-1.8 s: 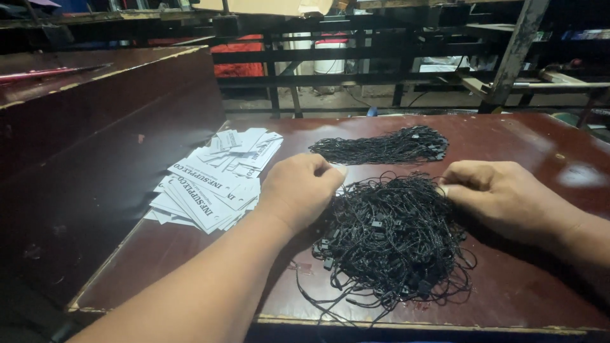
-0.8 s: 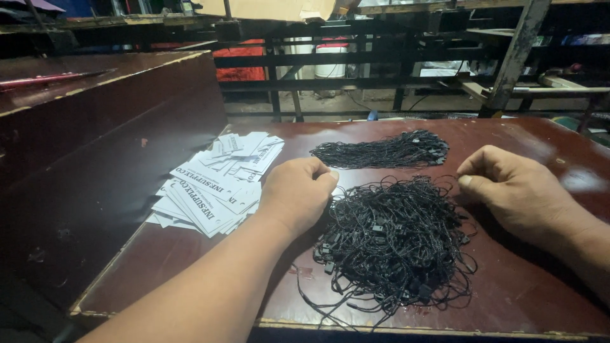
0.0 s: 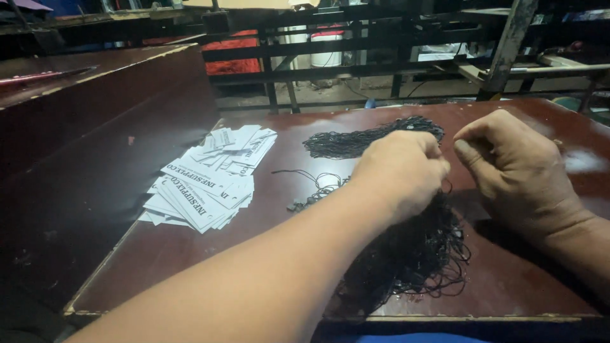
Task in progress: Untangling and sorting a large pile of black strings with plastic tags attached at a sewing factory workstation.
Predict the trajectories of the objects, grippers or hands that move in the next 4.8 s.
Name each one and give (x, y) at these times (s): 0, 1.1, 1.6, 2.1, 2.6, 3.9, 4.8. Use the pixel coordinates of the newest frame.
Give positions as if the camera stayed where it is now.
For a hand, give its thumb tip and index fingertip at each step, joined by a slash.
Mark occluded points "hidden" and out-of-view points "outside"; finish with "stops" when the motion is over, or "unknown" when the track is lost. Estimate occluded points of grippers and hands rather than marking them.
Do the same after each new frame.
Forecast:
tangled pile of black strings: (405, 248) (374, 240) stops
black string with plastic tag: (451, 171) (392, 160) (379, 169) (379, 174) (377, 169) (416, 149) (373, 155)
left hand: (442, 166)/(440, 174) (330, 169)/(339, 172) (304, 169)/(309, 180) (293, 175)/(308, 169) (314, 180)/(313, 183) (416, 152)/(391, 95) (310, 145)/(317, 162)
right hand: (461, 141)/(463, 143) (454, 154)/(453, 164) (443, 168)/(445, 173) (476, 166)/(462, 163) (453, 173)/(439, 167) (421, 135)/(411, 133) (442, 156)/(433, 159)

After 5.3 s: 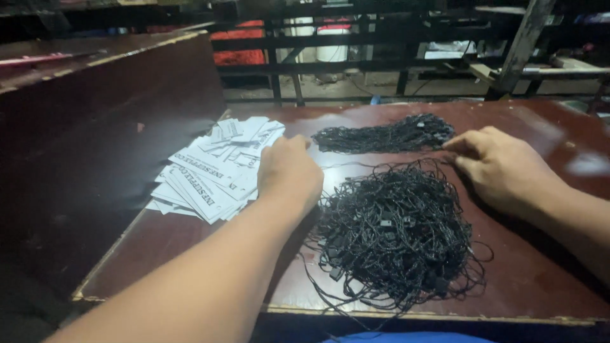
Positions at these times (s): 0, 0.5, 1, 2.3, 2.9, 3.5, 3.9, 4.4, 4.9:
tangled pile of black strings: (394, 232) (394, 232) (394, 232) (394, 232) (403, 231) stops
black string with plastic tag: (381, 165) (384, 163) (389, 153) hidden hidden hidden hidden hidden hidden
left hand: (293, 171)/(306, 143) (324, 168)/(323, 175) (349, 165)/(324, 161) (353, 157)/(328, 147) (398, 183)/(367, 192) (378, 167)/(358, 184) stops
right hand: (454, 157)/(446, 150) (453, 163)/(441, 159) (446, 163)/(450, 151) (427, 160)/(431, 138) (431, 183)/(452, 191) (444, 181)/(434, 176) (449, 165)/(446, 173) (446, 175)/(445, 164) (454, 163)/(448, 165)

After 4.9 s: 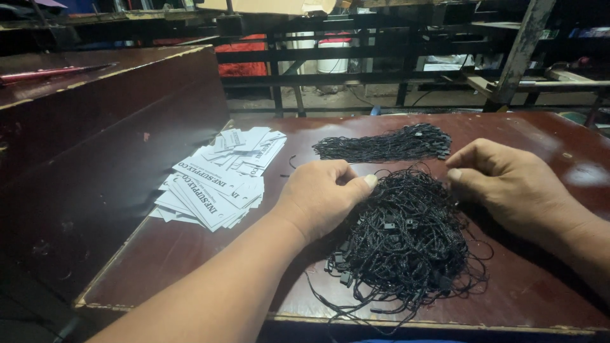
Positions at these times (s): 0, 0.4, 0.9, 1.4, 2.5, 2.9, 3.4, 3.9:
tangled pile of black strings: (402, 236) (402, 236) (402, 236) (402, 236) (386, 245) stops
black string with plastic tag: hidden (448, 179) (440, 169) (441, 159) (431, 142) (422, 162) (433, 148) (404, 151)
left hand: (374, 178)/(356, 195) (374, 177)/(357, 196) (377, 161)/(366, 177) (437, 168)/(430, 175) (389, 137)/(383, 142) (370, 178)/(366, 172) (386, 150)/(389, 152) (338, 149)/(336, 149)
right hand: (451, 175)/(445, 177) (459, 178)/(451, 171) (453, 167)/(449, 167) (450, 154)/(447, 163) (474, 141)/(472, 152) (474, 144)/(474, 154) (481, 142)/(478, 152) (471, 143)/(467, 151)

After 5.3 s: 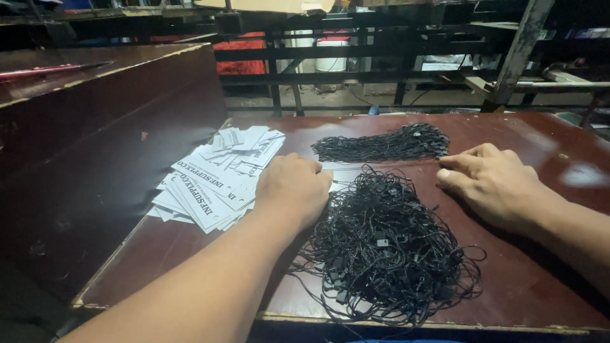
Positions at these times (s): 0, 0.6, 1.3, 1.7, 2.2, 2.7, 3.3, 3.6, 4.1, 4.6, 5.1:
left hand: (324, 169)/(318, 184) (346, 166)/(322, 160) (363, 175)/(345, 183) (342, 167)/(337, 183) stops
right hand: (439, 175)/(432, 176) (426, 167)/(433, 152) (422, 206)/(434, 210) (420, 199)/(443, 203) (426, 201)/(423, 200) (430, 191)/(424, 199) (440, 188)/(435, 192) (439, 194)/(426, 184) (443, 193)/(443, 193) (436, 192)/(434, 188) (443, 193)/(429, 186)

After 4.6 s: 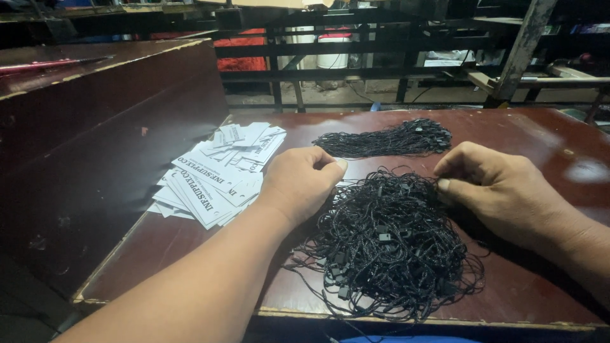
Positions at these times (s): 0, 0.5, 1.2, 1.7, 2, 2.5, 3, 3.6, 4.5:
tangled pile of black strings: (392, 242) (392, 242) (392, 242) (406, 259) (392, 243) (391, 252) (388, 256) (387, 249) (401, 266)
black string with plastic tag: hidden hidden (436, 175) (441, 164) (440, 145) (420, 161) (424, 165) (458, 150) (445, 171)
left hand: (340, 162)/(339, 175) (341, 163)/(339, 176) (429, 188)/(443, 143) (414, 191)/(417, 195) (405, 134)/(406, 147) (338, 181)/(353, 183) (329, 180)/(347, 168) (357, 142)/(355, 134) (426, 179)/(423, 108)
right hand: (440, 187)/(437, 183) (447, 188)/(432, 182) (435, 192)/(448, 180) (463, 156)/(453, 152) (474, 150)/(463, 150) (486, 156)/(473, 150) (493, 156)/(494, 139) (493, 150)/(490, 139) (464, 163)/(456, 150)

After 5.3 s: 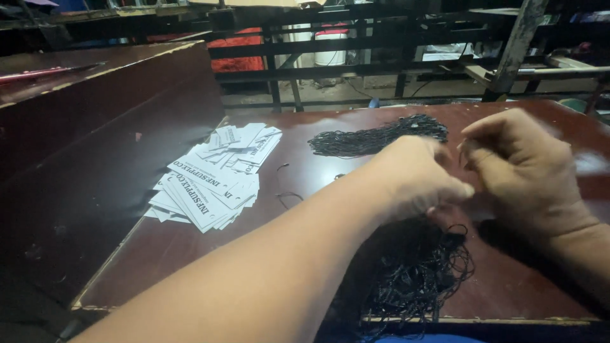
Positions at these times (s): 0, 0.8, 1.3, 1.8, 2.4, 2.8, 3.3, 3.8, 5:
tangled pile of black strings: (400, 267) (385, 259) stops
black string with plastic tag: (460, 157) (439, 154) (449, 149) (442, 170) (415, 136) (380, 154) (381, 166) (377, 164) (375, 166)
left hand: (465, 196)/(464, 184) (366, 185)/(376, 176) (306, 159)/(328, 141) (395, 173)/(391, 137) (367, 127)/(376, 140) (308, 156)/(313, 163) (285, 180)/(309, 151) (313, 195)/(320, 162) (317, 172)/(313, 173)
right hand: (471, 146)/(468, 136) (504, 132)/(509, 125) (516, 136)/(528, 124) (446, 167)/(446, 154) (460, 149)/(454, 145) (442, 158)/(439, 172) (441, 166)/(439, 154) (443, 163)/(433, 163) (427, 172)/(422, 168)

